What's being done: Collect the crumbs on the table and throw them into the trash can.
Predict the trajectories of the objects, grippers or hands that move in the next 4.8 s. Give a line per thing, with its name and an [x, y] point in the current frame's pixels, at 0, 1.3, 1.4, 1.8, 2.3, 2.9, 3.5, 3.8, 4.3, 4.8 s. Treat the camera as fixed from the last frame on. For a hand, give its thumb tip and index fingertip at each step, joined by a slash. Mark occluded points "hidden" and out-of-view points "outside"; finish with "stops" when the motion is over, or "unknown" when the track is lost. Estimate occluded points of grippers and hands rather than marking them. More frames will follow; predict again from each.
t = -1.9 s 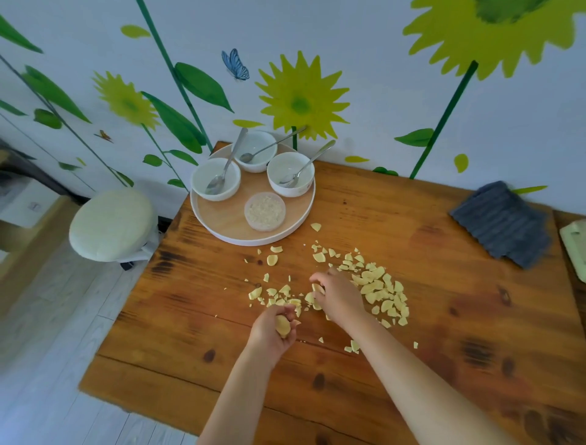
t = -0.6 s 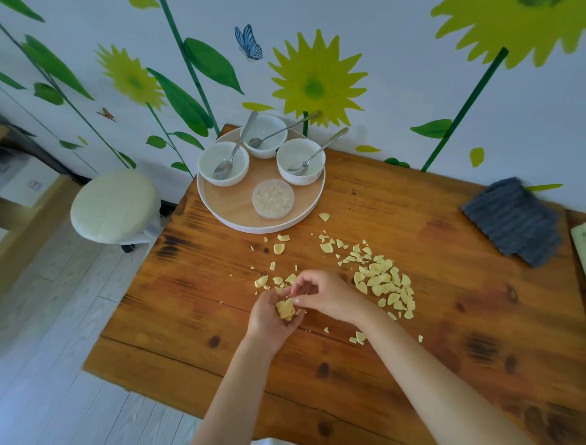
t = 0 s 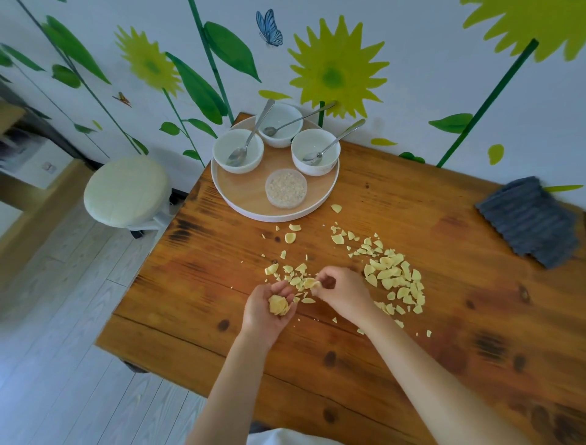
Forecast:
yellow chip crumbs: [278, 305] [251, 312] [253, 311] [260, 298] [240, 288] [252, 277] [294, 268] [296, 266] [331, 271] [336, 277]
left hand: [274, 286]/[289, 283] [253, 298]/[259, 296] [254, 297]/[261, 295] [260, 284]/[270, 280] [232, 276]/[247, 266] [252, 264]/[259, 261] [292, 251]/[301, 254] [295, 252]/[307, 252] [329, 258]/[344, 255] [337, 264]/[348, 263]
right hand: [310, 286]/[312, 284] [285, 307]/[285, 297] [287, 300]/[288, 296] [284, 266]/[279, 261] [250, 273]/[255, 269] [288, 234]/[292, 235] [340, 236]/[342, 231] [339, 237]/[338, 236] [350, 249]/[350, 248] [399, 260]/[400, 263]

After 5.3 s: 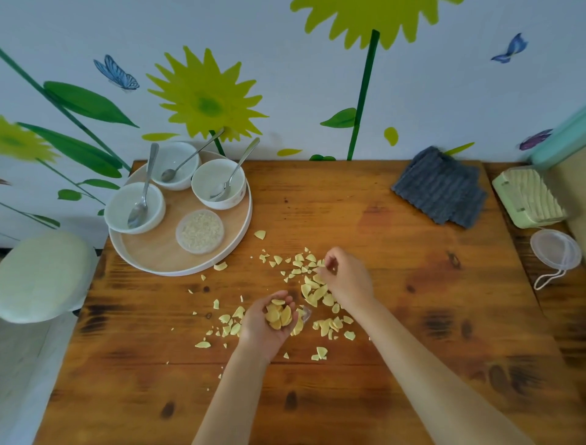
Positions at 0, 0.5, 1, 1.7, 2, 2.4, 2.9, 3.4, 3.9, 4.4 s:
yellow chip crumbs: [278, 314] [277, 311] [285, 309] [278, 313] [267, 314] [269, 315] [256, 315] [262, 314] [261, 315] [252, 332]
left hand: [278, 297]/[290, 292] [279, 293]/[288, 291] [283, 293]/[294, 290] [271, 296]/[285, 290] [261, 298]/[275, 290] [261, 299]/[277, 287] [250, 300]/[263, 290] [256, 298]/[269, 286] [253, 300]/[268, 285] [246, 315]/[256, 306]
right hand: [316, 266]/[323, 267] [322, 277]/[319, 271] [322, 282]/[314, 276] [307, 287]/[304, 285] [305, 295]/[310, 288] [287, 307]/[291, 304] [307, 278]/[304, 277] [295, 276]/[291, 275] [271, 294]/[272, 293] [296, 334]/[289, 323]

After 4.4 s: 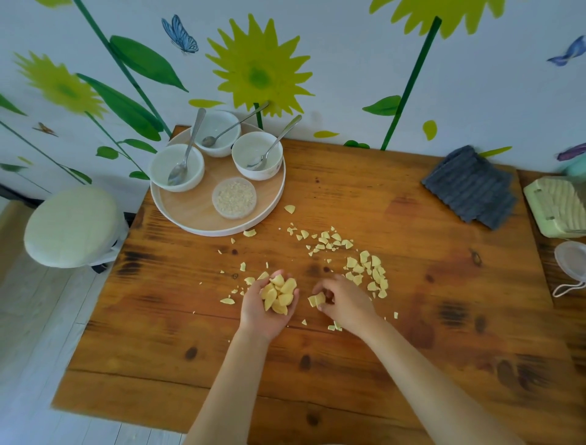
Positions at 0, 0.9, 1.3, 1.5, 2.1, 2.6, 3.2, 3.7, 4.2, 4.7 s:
yellow chip crumbs: [277, 294] [287, 304] [278, 304] [276, 304] [273, 307] [267, 311] [266, 311] [289, 307] [299, 302] [301, 300]
left hand: [272, 278]/[285, 270] [284, 285]/[302, 281] [274, 286]/[285, 276] [271, 287]/[283, 276] [268, 291]/[280, 279] [263, 295]/[275, 283] [262, 294]/[273, 283] [285, 288]/[296, 280] [297, 284]/[309, 278] [298, 282]/[311, 275]
right hand: [316, 303]/[310, 293] [284, 306]/[276, 290] [319, 288]/[317, 280] [307, 295]/[308, 287] [315, 296]/[319, 294] [327, 264]/[328, 275] [315, 278]/[322, 279] [410, 248]/[402, 256] [369, 258]/[376, 260] [394, 245]/[392, 249]

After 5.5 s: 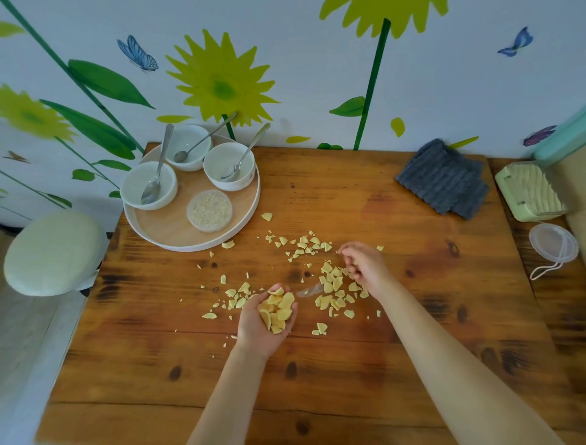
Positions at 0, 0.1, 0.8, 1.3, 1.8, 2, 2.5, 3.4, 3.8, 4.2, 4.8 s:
yellow chip crumbs: [277, 311] [276, 311] [278, 308] [273, 316] [274, 320] [272, 320] [270, 321] [277, 319] stops
left hand: [274, 291]/[283, 284] [273, 292]/[283, 285] [275, 290]/[286, 283] [269, 297]/[280, 289] [269, 299]/[281, 293] [267, 300]/[278, 296] [265, 300]/[274, 296] [274, 299]/[284, 294] stops
right hand: [342, 254]/[337, 255] [336, 257]/[336, 256] [356, 256]/[356, 263] [332, 284]/[337, 284] [349, 257]/[345, 283] [324, 279]/[325, 282] [319, 280]/[320, 287] [351, 278]/[359, 275] [357, 275]/[352, 277] [365, 261]/[361, 275] [339, 304]/[342, 296]

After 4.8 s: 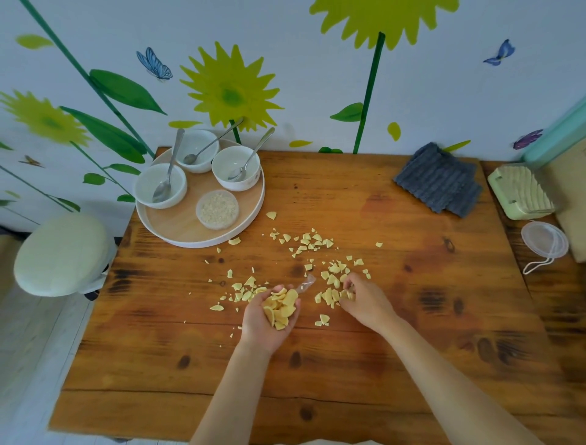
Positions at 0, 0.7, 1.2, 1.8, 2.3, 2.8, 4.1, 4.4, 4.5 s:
right hand: [341, 296]/[343, 289] [337, 287]/[342, 287] [331, 297]/[337, 299] [337, 276]/[335, 286] [321, 287]/[328, 289] [344, 263]/[344, 272] [320, 304]/[322, 303] [321, 305]/[320, 298] [320, 304]/[318, 298]

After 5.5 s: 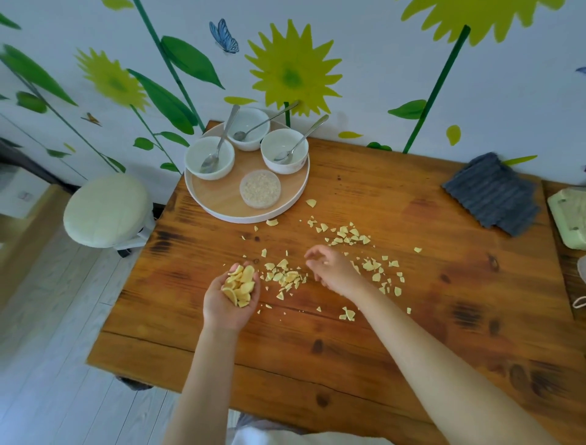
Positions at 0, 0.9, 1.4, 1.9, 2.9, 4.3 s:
yellow chip crumbs: [238, 285] [245, 290] [273, 290] [270, 315] outside [87, 346]
left hand: [234, 272]/[243, 261] [242, 276]/[249, 266] [269, 275]/[281, 267] [260, 298]/[269, 283] outside [74, 352]/[91, 355]
right hand: [308, 262]/[305, 261] [300, 258]/[301, 260] [341, 250]/[332, 253] [308, 270]/[297, 282] outside [119, 330]/[133, 338]

